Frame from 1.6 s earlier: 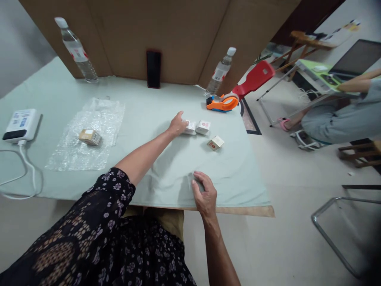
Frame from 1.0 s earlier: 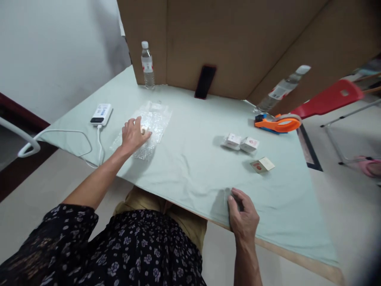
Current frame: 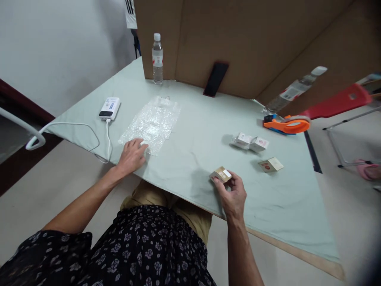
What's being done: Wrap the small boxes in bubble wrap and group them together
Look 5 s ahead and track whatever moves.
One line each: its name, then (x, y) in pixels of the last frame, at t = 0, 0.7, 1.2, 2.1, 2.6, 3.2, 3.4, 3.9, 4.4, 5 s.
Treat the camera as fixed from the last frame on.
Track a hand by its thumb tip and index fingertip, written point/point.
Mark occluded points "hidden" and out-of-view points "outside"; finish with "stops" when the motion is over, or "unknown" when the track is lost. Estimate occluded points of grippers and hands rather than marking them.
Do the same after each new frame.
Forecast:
small tan box with red logo: (221, 176) (221, 181) (257, 184) (198, 170) (200, 167) (196, 167) (196, 167) (198, 167) (198, 166) (198, 172)
clear bubble wrap sheet: (149, 129) (151, 127) (196, 161) (194, 162) (193, 163) (193, 162) (194, 163) (201, 153) (201, 152) (201, 158)
left hand: (142, 154)/(149, 147) (147, 148)/(149, 151) (200, 198)/(199, 196) (186, 192)/(189, 190) (186, 192)/(189, 189) (180, 188)/(181, 190) (182, 188)/(183, 191) (191, 161)/(193, 163) (193, 162)/(192, 164) (192, 166)/(192, 168)
right hand: (215, 178)/(224, 171) (215, 183)/(224, 175) (247, 186)/(260, 178) (199, 172)/(201, 163) (197, 174)/(198, 161) (195, 173)/(194, 159) (194, 172)/(193, 159) (204, 170)/(204, 171) (202, 166)/(202, 169) (211, 170)/(210, 170)

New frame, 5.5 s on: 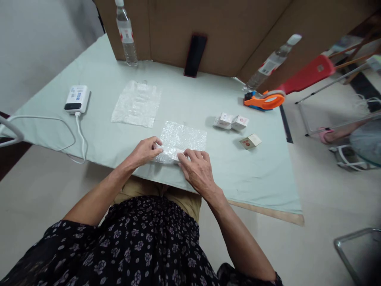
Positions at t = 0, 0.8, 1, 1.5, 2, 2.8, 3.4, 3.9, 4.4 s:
small tan box with red logo: (177, 156) (178, 157) (179, 156) (183, 157) (184, 160) (185, 160) (184, 160) (182, 159) (185, 161)
clear bubble wrap sheet: (182, 142) (190, 141) (192, 140) (193, 148) (190, 147) (191, 146) (186, 142) (184, 142) (185, 146)
left hand: (162, 150)/(163, 147) (171, 151)/(169, 150) (177, 150)/(177, 149) (182, 156)/(183, 158) (182, 158)/(183, 158) (184, 158)/(184, 157) (182, 158)/(183, 158) (183, 158)/(185, 148) (183, 159)/(189, 150)
right hand: (182, 162)/(179, 157) (181, 158)/(179, 156) (181, 162)/(179, 156) (204, 166)/(211, 158) (196, 161)/(200, 165) (197, 160)/(201, 167) (188, 156)/(184, 159) (185, 163)/(183, 158) (187, 137)/(191, 140)

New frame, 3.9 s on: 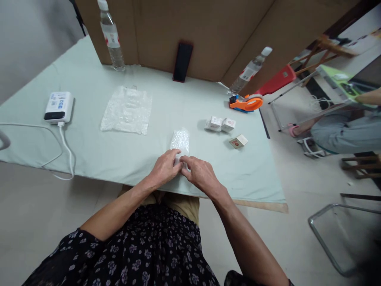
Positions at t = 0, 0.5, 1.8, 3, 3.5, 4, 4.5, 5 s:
small tan box with red logo: (179, 164) (182, 166) (181, 164) (181, 161) (179, 159) (181, 158) (212, 136) (215, 136)
clear bubble wrap sheet: (180, 146) (181, 150) (181, 163) (181, 159) (180, 158) (181, 158) (211, 136) (214, 136)
left hand: (180, 162)/(181, 152) (180, 164)/(185, 154) (176, 167)/(180, 155) (181, 156)/(178, 141) (179, 153)/(178, 143) (179, 155)/(180, 144) (176, 160)/(179, 149) (160, 144)/(160, 131)
right hand: (182, 168)/(179, 163) (182, 142)/(185, 144) (181, 165)/(181, 158) (184, 150)/(182, 152) (181, 161)/(179, 154) (181, 166)/(178, 153) (213, 141)/(215, 131) (213, 154)/(217, 145)

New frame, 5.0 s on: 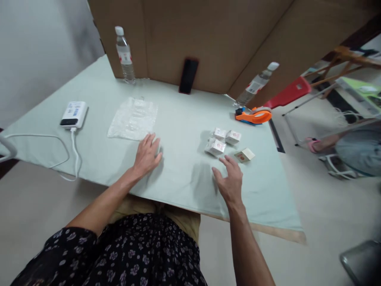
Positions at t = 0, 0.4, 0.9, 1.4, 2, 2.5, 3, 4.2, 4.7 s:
small cream and tan box: (245, 155) (245, 155) (245, 155) (216, 159) (169, 165) (169, 166) (169, 166) (169, 170) (166, 169)
clear bubble wrap sheet: (134, 119) (141, 132) (162, 167) (172, 165) (167, 165) (167, 165) (169, 159) (171, 154) (172, 153)
left hand: (160, 153)/(161, 140) (167, 162)/(163, 150) (185, 208)/(187, 193) (168, 187)/(171, 170) (164, 190)/(161, 162) (145, 195)/(155, 182) (159, 176)/(160, 177) (169, 165)/(166, 167) (152, 162)/(152, 158)
right hand: (213, 166)/(218, 158) (210, 172)/(211, 165) (239, 160)/(253, 152) (212, 165)/(219, 153) (167, 171)/(169, 159) (170, 189)/(172, 174) (173, 182)/(175, 179) (173, 178)/(167, 174) (166, 172)/(163, 168)

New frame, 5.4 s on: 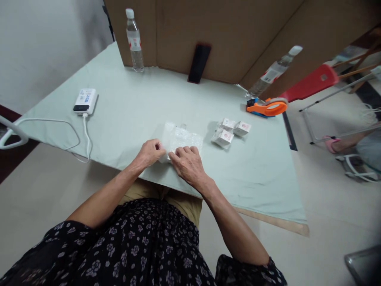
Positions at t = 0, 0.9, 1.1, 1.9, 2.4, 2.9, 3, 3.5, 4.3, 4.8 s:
clear bubble wrap sheet: (182, 141) (186, 149) (187, 149) (181, 144) (181, 140) (182, 148) (181, 148) (181, 146) (177, 158) (178, 154)
left hand: (164, 151)/(160, 151) (174, 157)/(178, 156) (174, 158)/(178, 157) (177, 159)/(179, 147) (177, 155)/(179, 151) (175, 158)/(181, 144) (175, 158)/(182, 145) (177, 158)/(184, 157) (175, 157)/(175, 153) (176, 153)/(180, 149)
right hand: (174, 158)/(171, 158) (194, 167)/(205, 160) (189, 160)/(201, 154) (182, 159)/(177, 145) (181, 163)/(173, 142) (188, 143)/(193, 139) (185, 140)/(189, 138) (185, 138)/(190, 143) (182, 158)/(177, 157) (180, 155)/(179, 152)

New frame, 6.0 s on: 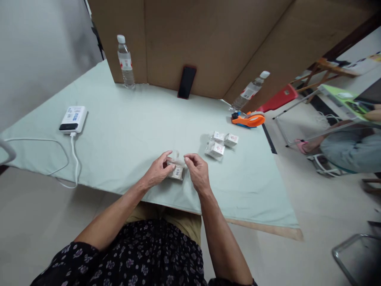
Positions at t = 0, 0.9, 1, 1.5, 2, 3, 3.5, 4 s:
small cream and tan box: (176, 172) (173, 170) (170, 169) (173, 168) (173, 167) (216, 166) stops
clear bubble wrap sheet: (175, 169) (172, 169) (170, 168) (173, 168) (173, 167) (215, 166) stops
left hand: (174, 166)/(172, 152) (171, 168)/(174, 157) (170, 167)/(173, 157) (170, 166)/(172, 156) (170, 167)/(171, 156) (172, 181)/(176, 172) (163, 157)/(162, 144) (162, 204)/(165, 185)
right hand: (185, 158)/(184, 158) (176, 169)/(171, 169) (174, 173)/(169, 170) (175, 178)/(176, 169) (171, 175)/(170, 163) (216, 175)/(222, 165) (206, 194)/(206, 187) (206, 194)/(206, 189)

